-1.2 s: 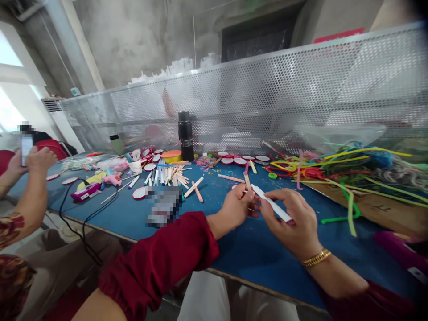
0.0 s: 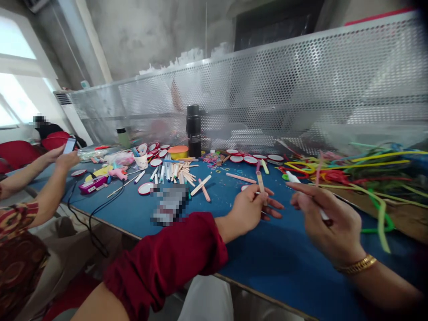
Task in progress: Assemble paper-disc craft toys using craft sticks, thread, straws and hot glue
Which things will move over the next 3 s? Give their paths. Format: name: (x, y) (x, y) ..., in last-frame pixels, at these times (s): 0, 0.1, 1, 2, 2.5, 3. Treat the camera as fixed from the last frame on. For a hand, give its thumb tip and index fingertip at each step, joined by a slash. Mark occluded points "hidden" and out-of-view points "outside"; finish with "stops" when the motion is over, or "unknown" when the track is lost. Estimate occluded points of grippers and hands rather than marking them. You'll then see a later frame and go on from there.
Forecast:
white marker with red end: (307, 196) (303, 203) (291, 209) (301, 188) (271, 184) (250, 175)
left hand: (270, 191)/(270, 194) (272, 192)/(271, 195) (274, 196)/(273, 201) (276, 194)/(274, 198) (275, 195)/(274, 200) (275, 199)/(276, 202)
right hand: (297, 197)/(289, 186) (292, 200)/(289, 188) (283, 202)/(287, 207) (285, 193)/(283, 183) (273, 188)/(271, 179) (256, 177)/(255, 176)

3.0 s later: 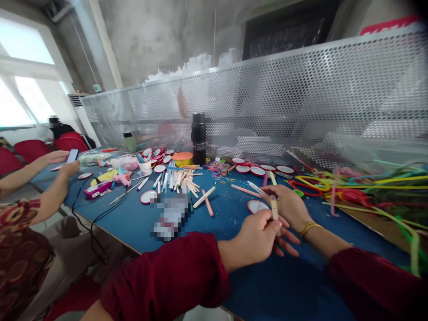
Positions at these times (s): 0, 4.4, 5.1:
wooden craft stick: (275, 210) (262, 203) (275, 214)
white marker with red end: (257, 189) hidden (290, 188)
white marker with purple end: hidden (221, 149) (327, 244)
left hand: (285, 222)/(286, 225) (265, 209)/(272, 210) (292, 228)/(287, 228)
right hand: (263, 192)/(262, 191) (212, 146)/(218, 145) (309, 232)/(315, 235)

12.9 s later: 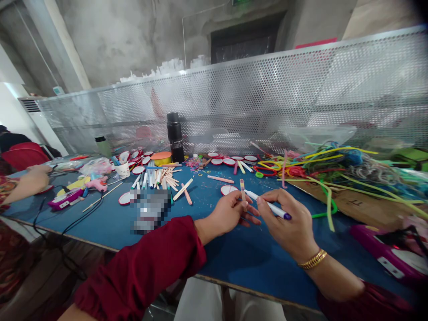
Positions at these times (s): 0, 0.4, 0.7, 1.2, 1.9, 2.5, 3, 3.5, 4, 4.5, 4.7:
white marker with purple end: (267, 204) (266, 205) (277, 198) (273, 209) stops
right hand: (259, 199)/(262, 203) (258, 200)/(261, 205) (267, 195)/(265, 187) (261, 199)/(262, 205) stops

